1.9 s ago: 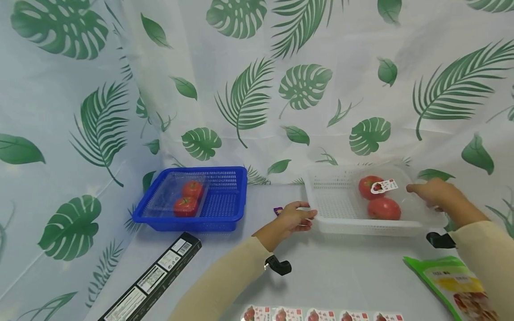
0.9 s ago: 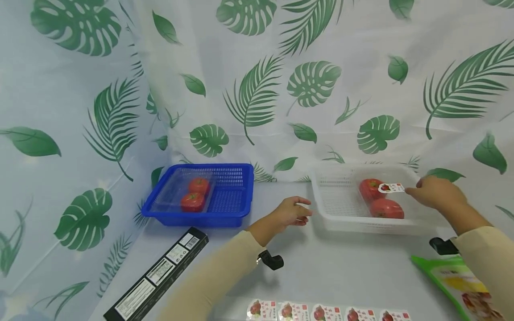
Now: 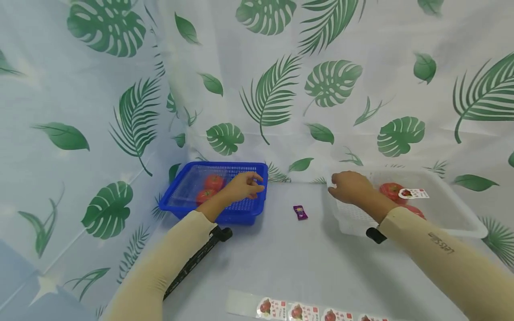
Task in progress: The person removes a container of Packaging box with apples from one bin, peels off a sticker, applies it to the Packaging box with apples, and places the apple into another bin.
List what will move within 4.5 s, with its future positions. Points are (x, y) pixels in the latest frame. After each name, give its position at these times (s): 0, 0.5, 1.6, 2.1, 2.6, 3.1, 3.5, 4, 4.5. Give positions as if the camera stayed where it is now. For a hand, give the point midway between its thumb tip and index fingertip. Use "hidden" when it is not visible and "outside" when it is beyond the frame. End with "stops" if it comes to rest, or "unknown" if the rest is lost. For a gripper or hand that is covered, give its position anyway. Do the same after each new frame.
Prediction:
clear plastic box of red fruit: (201, 188) (201, 188) (204, 187) (207, 187) (211, 182) (221, 179) (218, 188) (228, 199) (244, 215)
left hand: (271, 184) (231, 170) (199, 172) (198, 170) (204, 167) (205, 164) (200, 164) (207, 171) (219, 193)
right hand: (338, 187) (289, 195) (222, 197) (225, 199) (234, 187) (247, 181) (257, 189) (266, 197) (286, 207)

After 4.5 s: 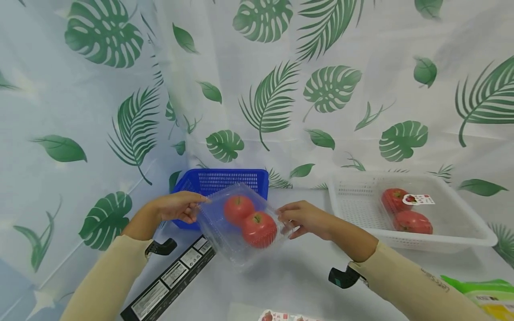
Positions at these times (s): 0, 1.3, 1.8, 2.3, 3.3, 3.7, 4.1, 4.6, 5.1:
clear plastic box of red fruit: (242, 225) (265, 262) (276, 268) (288, 271) (293, 258) (294, 257) (294, 253) (293, 250) (292, 249)
left hand: (218, 201) (237, 241) (244, 256) (255, 271) (263, 268) (265, 266) (268, 260) (270, 253) (270, 253)
right hand: (286, 215) (315, 241) (325, 247) (336, 244) (342, 237) (342, 236) (342, 234) stops

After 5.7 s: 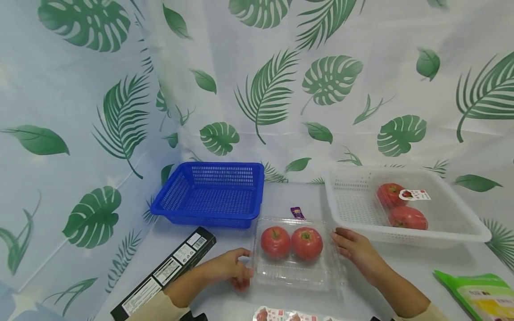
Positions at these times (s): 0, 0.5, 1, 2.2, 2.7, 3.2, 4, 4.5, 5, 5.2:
strip of fruit stickers: (288, 315) (288, 315) (275, 313) (321, 300) (314, 301) (312, 302) (310, 310) (308, 313) (303, 309) (304, 310)
white and red fruit sticker: (268, 315) (268, 315) (268, 315) (302, 287) (297, 285) (297, 283) (292, 290) (290, 291) (290, 287) (292, 287)
left hand: (263, 264) (258, 305) (263, 318) (296, 285) (293, 278) (296, 266) (288, 278) (277, 286) (270, 292) (268, 295)
right hand: (341, 232) (343, 240) (336, 242) (309, 275) (298, 285) (296, 282) (298, 286) (301, 289) (305, 285) (308, 285)

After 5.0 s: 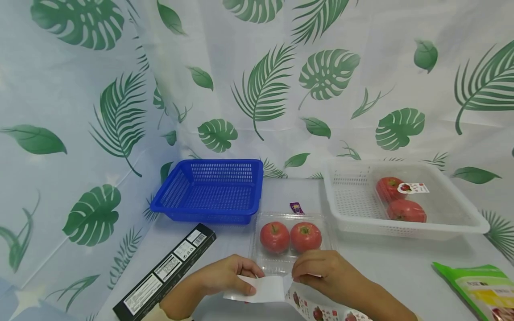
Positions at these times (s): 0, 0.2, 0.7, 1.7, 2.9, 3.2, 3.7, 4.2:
strip of fruit stickers: (300, 302) (301, 303) (299, 311) stops
white and red fruit sticker: (288, 281) (290, 281) (315, 264) (295, 254) (291, 237) stops
left hand: (269, 286) (267, 290) (262, 300) (258, 263) (264, 240) stops
right hand: (303, 279) (305, 278) (309, 269) (306, 241) (300, 228) stops

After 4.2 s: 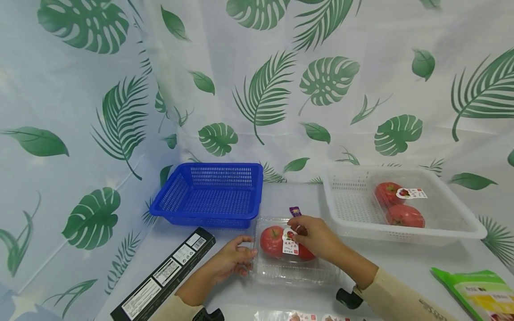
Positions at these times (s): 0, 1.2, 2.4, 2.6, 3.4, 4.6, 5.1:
clear plastic box of red fruit: (291, 251) (291, 251) (291, 251) (291, 251) (293, 252) (295, 261) (304, 268)
white and red fruit sticker: (291, 241) (288, 241) (290, 242) (290, 242) (291, 241) (289, 248) (296, 252)
left hand: (264, 246) (264, 246) (264, 246) (264, 246) (262, 259) (268, 258) (273, 255)
right hand: (298, 232) (293, 248) (306, 249) (305, 250) (322, 237) (314, 237) (330, 247)

